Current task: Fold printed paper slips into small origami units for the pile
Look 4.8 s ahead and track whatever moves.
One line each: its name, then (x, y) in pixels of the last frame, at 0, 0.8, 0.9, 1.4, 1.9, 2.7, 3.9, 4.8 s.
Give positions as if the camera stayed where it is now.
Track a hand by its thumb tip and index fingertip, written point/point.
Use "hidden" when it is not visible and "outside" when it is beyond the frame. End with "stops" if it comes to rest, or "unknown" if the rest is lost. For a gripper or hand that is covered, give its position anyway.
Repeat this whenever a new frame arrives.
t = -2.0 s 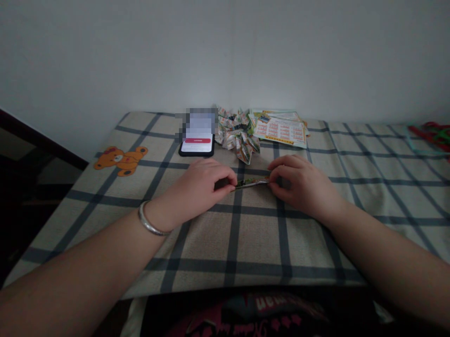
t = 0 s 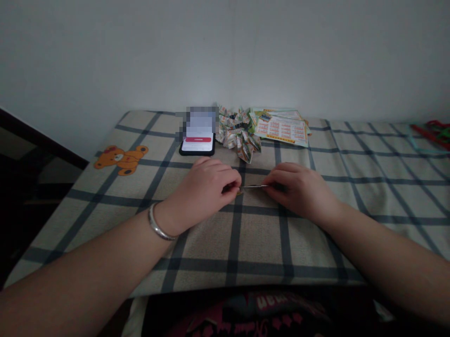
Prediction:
left hand: (237, 188)/(234, 190) (241, 191)/(237, 189) (241, 190)/(236, 189) (238, 187)/(234, 188) (241, 188)/(234, 189) (248, 186)/(247, 187) (251, 190)/(249, 195) (254, 186)/(253, 192)

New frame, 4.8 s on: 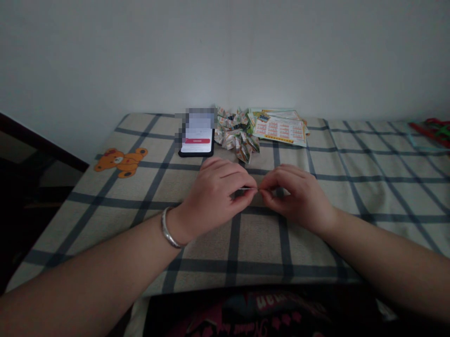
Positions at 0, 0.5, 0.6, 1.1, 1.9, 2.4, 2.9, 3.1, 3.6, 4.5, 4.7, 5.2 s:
folded printed paper slip: (247, 189) (249, 193) (249, 194) (247, 192) (244, 184) (249, 180) (253, 183) (258, 178) (260, 184) stops
left hand: (252, 187)/(252, 192) (250, 189)/(251, 197) (251, 191)/(251, 198) (248, 191)/(250, 197) (246, 186)/(245, 183) (239, 185)/(235, 184) (244, 186)/(243, 183) (241, 180)/(239, 179) (245, 186)/(243, 187) (249, 189)/(249, 191) stops
right hand: (263, 191)/(264, 194) (262, 194)/(263, 196) (263, 196)/(263, 197) (266, 195)/(266, 196) (262, 186)/(262, 189) (267, 182)/(265, 181) (263, 187)/(261, 188) (265, 181)/(264, 181) (263, 187)/(261, 185) (264, 189)/(259, 189) (263, 191)/(259, 192) (261, 193)/(261, 194)

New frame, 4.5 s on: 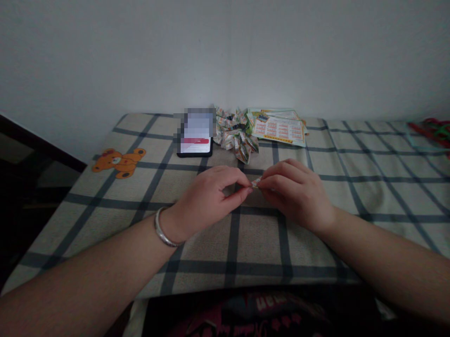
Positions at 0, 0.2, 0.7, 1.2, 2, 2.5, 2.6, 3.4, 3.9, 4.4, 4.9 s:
folded printed paper slip: (257, 183) (255, 184) (255, 187) (252, 190) (252, 190) (257, 192) (256, 192) (254, 195) (257, 189) (255, 196) (257, 190)
right hand: (262, 190)/(258, 190) (261, 192)/(258, 192) (260, 194)/(260, 195) (261, 200)/(253, 197) (259, 200)/(255, 197) (261, 191)/(259, 193) (260, 191)/(260, 194) (261, 194)/(260, 198) (265, 191)/(264, 193) (257, 195)/(259, 198) (260, 195)/(262, 197)

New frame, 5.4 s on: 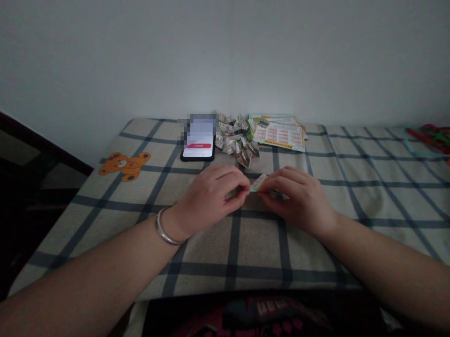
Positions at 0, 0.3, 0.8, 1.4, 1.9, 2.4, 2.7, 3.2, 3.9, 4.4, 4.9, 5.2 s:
folded printed paper slip: (259, 184) (262, 183) (269, 173) (257, 152) (253, 165) (253, 170) (249, 170) (250, 167) (255, 171) (256, 175) (257, 179) (257, 182)
left hand: (244, 189)/(245, 193) (242, 191)/(249, 182) (240, 184)/(238, 185) (236, 156)/(236, 161) (245, 160)/(248, 152) (246, 164)/(247, 153) (245, 162)/(246, 153) (252, 168)/(247, 154) (254, 176)/(254, 154) (253, 176)/(256, 159) (253, 182)/(255, 166) (252, 184)/(257, 169)
right hand: (262, 194)/(263, 194) (267, 191)/(269, 192) (272, 174)/(276, 175) (271, 153)/(277, 156) (267, 178)/(268, 178) (264, 181)/(264, 181) (261, 184)/(262, 184) (255, 180)/(255, 172) (255, 181)/(256, 170) (258, 180)/(257, 165) (260, 182)/(258, 165) (262, 186)/(260, 175)

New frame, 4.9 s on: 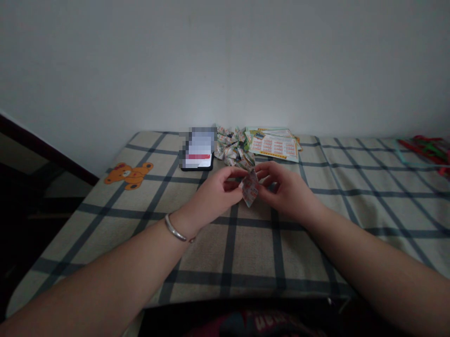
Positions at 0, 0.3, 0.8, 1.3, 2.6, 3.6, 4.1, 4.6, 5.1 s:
folded printed paper slip: (251, 188) (251, 191) (250, 191) (252, 201) (247, 203) (249, 204) (247, 195) stops
left hand: (247, 191)/(250, 176) (246, 193)/(251, 179) (245, 193)/(251, 179) (244, 200)/(250, 188) (240, 205)/(245, 202) (241, 205)/(246, 204) (238, 195)/(244, 194) (239, 190)/(238, 188) (236, 192)/(237, 191)
right hand: (254, 191)/(251, 175) (256, 194)/(254, 185) (256, 194)/(257, 189) (260, 197)/(262, 196) (259, 203)/(251, 204) (260, 205)/(255, 210) (260, 197)/(257, 199) (259, 194)/(258, 192) (256, 192)/(259, 192)

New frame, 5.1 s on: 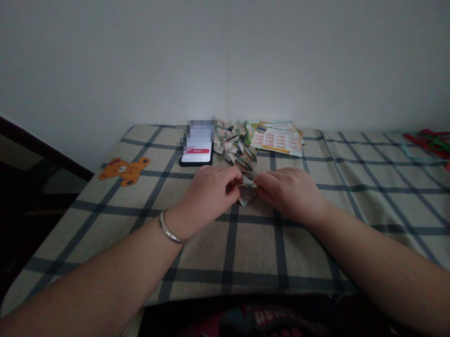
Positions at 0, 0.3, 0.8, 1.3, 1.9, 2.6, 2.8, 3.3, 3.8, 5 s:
left hand: (237, 189)/(238, 187) (236, 191)/(235, 194) (236, 193)/(233, 194) (231, 193)/(232, 193) (241, 201)/(238, 201) (243, 199)/(243, 198) (243, 199)/(242, 197) (243, 199)/(244, 197) (243, 199)/(245, 196) (238, 199)/(238, 200)
right hand: (258, 188)/(261, 188) (257, 194)/(254, 195) (256, 197)/(249, 200) (255, 198)/(247, 201) (258, 200)/(251, 203) (263, 198)/(260, 199) (262, 198)/(257, 198) (264, 195)/(258, 195) (266, 196)/(262, 198) (256, 195)/(248, 187)

